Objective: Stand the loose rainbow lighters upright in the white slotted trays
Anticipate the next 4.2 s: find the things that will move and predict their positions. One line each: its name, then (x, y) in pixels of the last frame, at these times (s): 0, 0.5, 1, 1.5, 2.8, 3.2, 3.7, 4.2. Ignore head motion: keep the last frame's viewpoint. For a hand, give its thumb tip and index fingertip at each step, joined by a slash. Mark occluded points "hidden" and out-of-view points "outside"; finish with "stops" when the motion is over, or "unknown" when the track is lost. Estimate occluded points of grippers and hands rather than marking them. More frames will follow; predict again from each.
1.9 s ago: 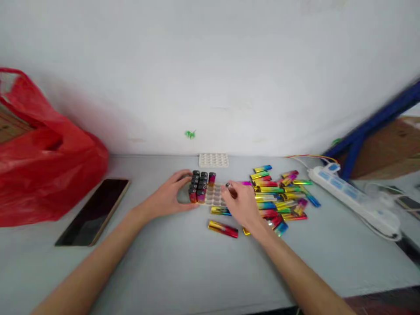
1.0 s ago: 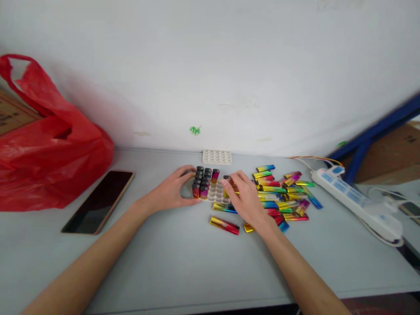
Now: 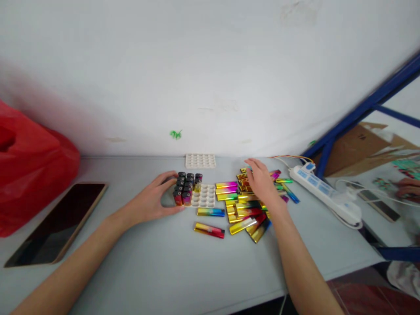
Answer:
blue-gold lighter: (249, 171) (252, 174) (241, 172) (226, 183) (209, 188) (201, 186) (202, 187) (198, 188)
right hand: (248, 169)/(241, 162) (250, 175)/(246, 172) (236, 168)/(236, 169) (215, 178)/(224, 192) (205, 186)/(213, 197) (201, 187)/(206, 193) (200, 189)/(205, 192) (214, 182)/(215, 186)

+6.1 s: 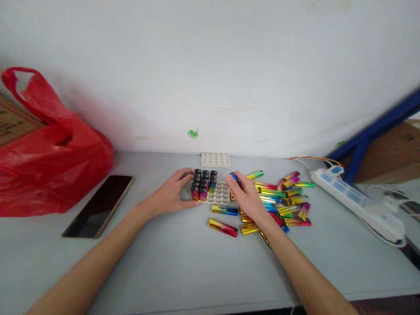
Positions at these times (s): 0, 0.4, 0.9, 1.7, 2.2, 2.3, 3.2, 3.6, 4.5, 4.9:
blue-gold lighter: (234, 178) (235, 188) (237, 188) (215, 190) (214, 189) stops
green-gold lighter: (304, 184) (304, 184) (304, 184) (304, 184) (304, 184) (304, 184) (315, 191) (274, 173) (233, 191) (233, 192)

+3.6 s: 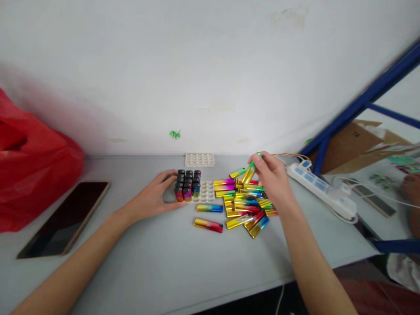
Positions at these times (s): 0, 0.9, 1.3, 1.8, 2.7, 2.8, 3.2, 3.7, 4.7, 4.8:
green-gold lighter: (251, 169) (216, 189) (217, 190) (203, 192) (196, 193) stops
silver-gold lighter: hidden hidden hidden hidden hidden hidden hidden (281, 193) (231, 167) (226, 177)
right hand: (250, 156)/(248, 164) (213, 177)/(219, 200) (213, 179)/(216, 199) (202, 190)/(205, 193) (203, 188)/(206, 190) (214, 179)/(214, 183) (286, 172)/(283, 173) (280, 193)/(278, 188) (225, 162)/(223, 168) (216, 172)/(221, 181)

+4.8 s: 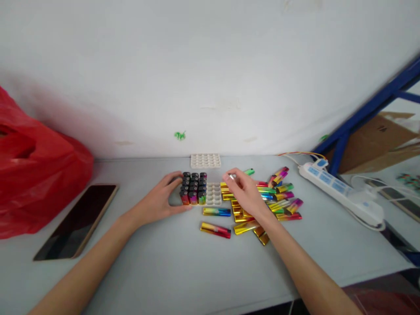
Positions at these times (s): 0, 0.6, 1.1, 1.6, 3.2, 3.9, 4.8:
silver-gold lighter: (233, 179) (234, 186) (219, 185) (211, 181) (210, 178) stops
magenta-gold lighter: (280, 177) (280, 177) (280, 177) (280, 177) (286, 173) (233, 176) (235, 187)
right hand: (222, 174)/(228, 183) (223, 186)/(236, 196) (221, 183)/(224, 191) (214, 179)/(217, 186) (279, 174)/(279, 172) (224, 173)/(231, 185) (225, 182)/(231, 194)

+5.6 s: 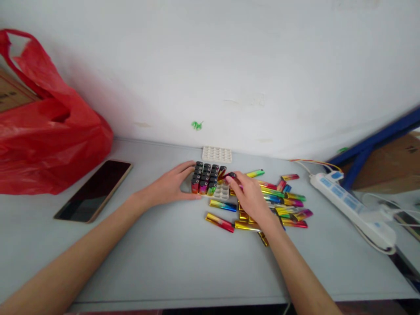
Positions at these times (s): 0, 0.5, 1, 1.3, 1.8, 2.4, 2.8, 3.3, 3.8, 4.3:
blue-gold lighter: (223, 205) (223, 205) (223, 205) (232, 197) (251, 178) (249, 184) (244, 181) (228, 181) (222, 181) (221, 179)
right hand: (227, 177)/(227, 183) (222, 180)/(225, 183) (230, 209)/(230, 203) (233, 192)/(233, 188) (241, 172)/(240, 182) (237, 178)/(246, 191) (235, 178)/(238, 187) (226, 179)/(229, 188) (221, 184)/(225, 185) (254, 182)/(251, 181)

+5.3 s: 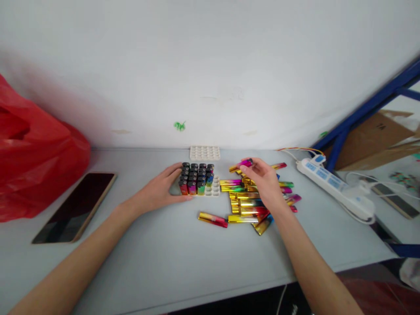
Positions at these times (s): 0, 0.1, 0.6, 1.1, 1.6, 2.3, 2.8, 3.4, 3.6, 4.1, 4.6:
magenta-gold lighter: (241, 165) (245, 170) (237, 181) (234, 182) (232, 177) (216, 183) (209, 184) stops
red-gold lighter: (279, 165) (279, 165) (279, 165) (279, 165) (279, 165) (279, 165) (279, 165) (281, 167) (287, 160) (244, 162) (232, 184)
right hand: (240, 165)/(240, 163) (243, 162)/(240, 164) (222, 175)/(237, 190) (222, 177)/(234, 190) (224, 175)/(227, 184) (213, 184)/(216, 188) (214, 183)/(220, 185) (279, 170)/(274, 168) (281, 161)/(280, 159) (243, 153)/(241, 158) (218, 179)/(233, 193)

